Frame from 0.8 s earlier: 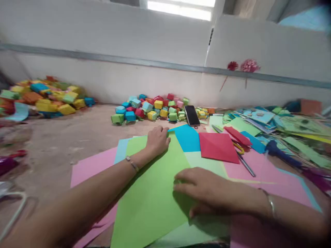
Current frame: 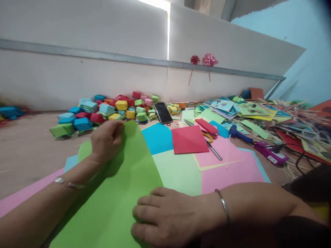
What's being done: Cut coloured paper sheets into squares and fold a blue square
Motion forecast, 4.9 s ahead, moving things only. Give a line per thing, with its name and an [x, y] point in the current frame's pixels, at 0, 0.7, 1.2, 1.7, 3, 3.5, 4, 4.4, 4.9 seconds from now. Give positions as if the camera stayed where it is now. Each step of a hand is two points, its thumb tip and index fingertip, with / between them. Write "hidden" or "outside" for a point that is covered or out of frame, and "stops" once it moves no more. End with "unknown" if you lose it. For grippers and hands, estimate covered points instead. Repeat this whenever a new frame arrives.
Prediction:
lime green paper sheet: [116, 189] [110, 185] [125, 177] [125, 182] [109, 157] [147, 171] [170, 190] [160, 177] [148, 160]
left hand: [119, 126]/[122, 125] [98, 105]/[100, 112] [133, 120]/[134, 117] [102, 177]/[108, 176] [45, 172]/[62, 170] [118, 152]/[124, 139] [150, 172]/[151, 165] [147, 166]/[144, 164] [125, 160]/[127, 140]
right hand: outside/[141, 229] [143, 221]/[122, 229] [164, 173]/[154, 176] [169, 175]/[157, 186] [166, 153]/[162, 158] [150, 231]/[146, 224] [158, 172]/[159, 171] [161, 158]/[161, 141] [171, 141]/[169, 137]

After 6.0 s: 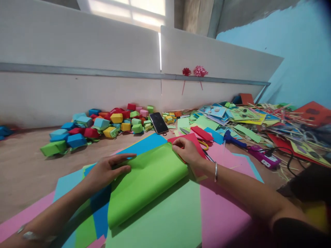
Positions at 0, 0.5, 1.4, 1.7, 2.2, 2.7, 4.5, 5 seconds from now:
lime green paper sheet: [147, 181] [146, 183] [142, 198] [138, 203] [127, 212] [129, 214] [132, 208] [137, 206]
right hand: [172, 146]/[173, 147] [171, 151]/[172, 151] [174, 165]/[173, 166] [165, 170]/[162, 169] outside/[137, 208] [151, 245]/[139, 219] [167, 220]/[160, 216] [166, 223]/[163, 223]

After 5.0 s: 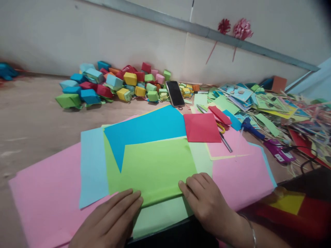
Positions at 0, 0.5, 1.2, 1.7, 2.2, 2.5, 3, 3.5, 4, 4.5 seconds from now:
left hand: [128, 221]/[141, 202] [137, 218]/[143, 201] [149, 231]/[152, 200] [151, 237]/[153, 201] [147, 242]/[145, 205] outside/[119, 236] outside outside [125, 247]/[127, 234] [163, 227]/[164, 201]
right hand: [186, 189]/[180, 188] [190, 200]/[178, 188] [175, 207]/[162, 189] [207, 208]/[195, 192] [205, 211]/[191, 195] [205, 210]/[191, 195] [203, 209]/[191, 194] [201, 213]/[191, 196] [201, 212]/[191, 195] [202, 209]/[191, 195]

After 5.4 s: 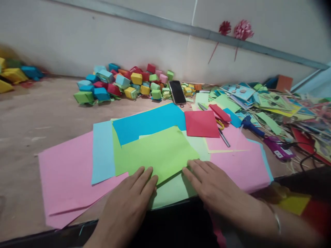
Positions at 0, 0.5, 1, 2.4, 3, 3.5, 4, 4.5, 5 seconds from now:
lime green paper sheet: [156, 155] [150, 146] [155, 139] [172, 127] [172, 132] stops
left hand: [146, 188]/[154, 178] [127, 144]/[126, 132] [154, 117]/[153, 118] [155, 134]/[156, 126] [153, 141]/[152, 142] [150, 142]/[150, 146] [150, 140]/[149, 146] [146, 143]/[162, 141] [146, 142]/[161, 139]
right hand: [192, 175]/[183, 170] [177, 146]/[177, 153] [180, 141]/[179, 146] [184, 132]/[189, 137] [184, 135]/[183, 135] [185, 138]/[180, 139] [182, 137]/[174, 133] [185, 138]/[174, 133] [187, 140]/[175, 132]

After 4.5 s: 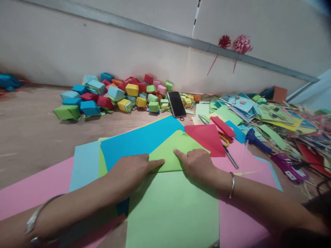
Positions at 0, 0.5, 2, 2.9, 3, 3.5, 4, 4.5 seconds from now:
lime green paper sheet: [173, 152] [175, 152] [170, 142] [169, 143] stops
left hand: [143, 169]/[161, 163] [143, 168]/[161, 160] [152, 156]/[147, 162] [149, 156]/[147, 160] [150, 155]/[150, 158] [144, 159]/[154, 153] [144, 156]/[156, 151] [141, 159]/[153, 151]
right hand: [188, 159]/[175, 151] [191, 161]/[176, 151] [185, 149]/[186, 154] [184, 150]/[186, 154] [185, 150]/[184, 150] [183, 152]/[179, 151] [186, 154]/[181, 156] [185, 154]/[182, 157]

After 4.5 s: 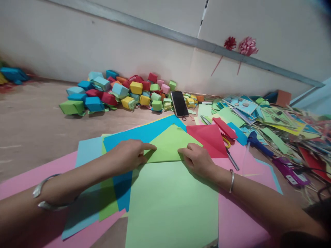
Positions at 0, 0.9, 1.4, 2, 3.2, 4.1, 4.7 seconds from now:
lime green paper sheet: [171, 144] [168, 144] [167, 146] [170, 143] [171, 144] [177, 138] [172, 129]
left hand: [142, 157]/[154, 150] [152, 168]/[170, 162] [125, 180]/[130, 191] [159, 177]/[169, 161] [165, 164]/[166, 160] [153, 147]/[154, 145] [150, 142]/[149, 134]
right hand: [186, 154]/[182, 156] [185, 152]/[185, 155] [185, 152]/[185, 155] [182, 169]/[176, 164] [189, 159]/[188, 162] [190, 145]/[184, 141] [187, 139]/[185, 135]

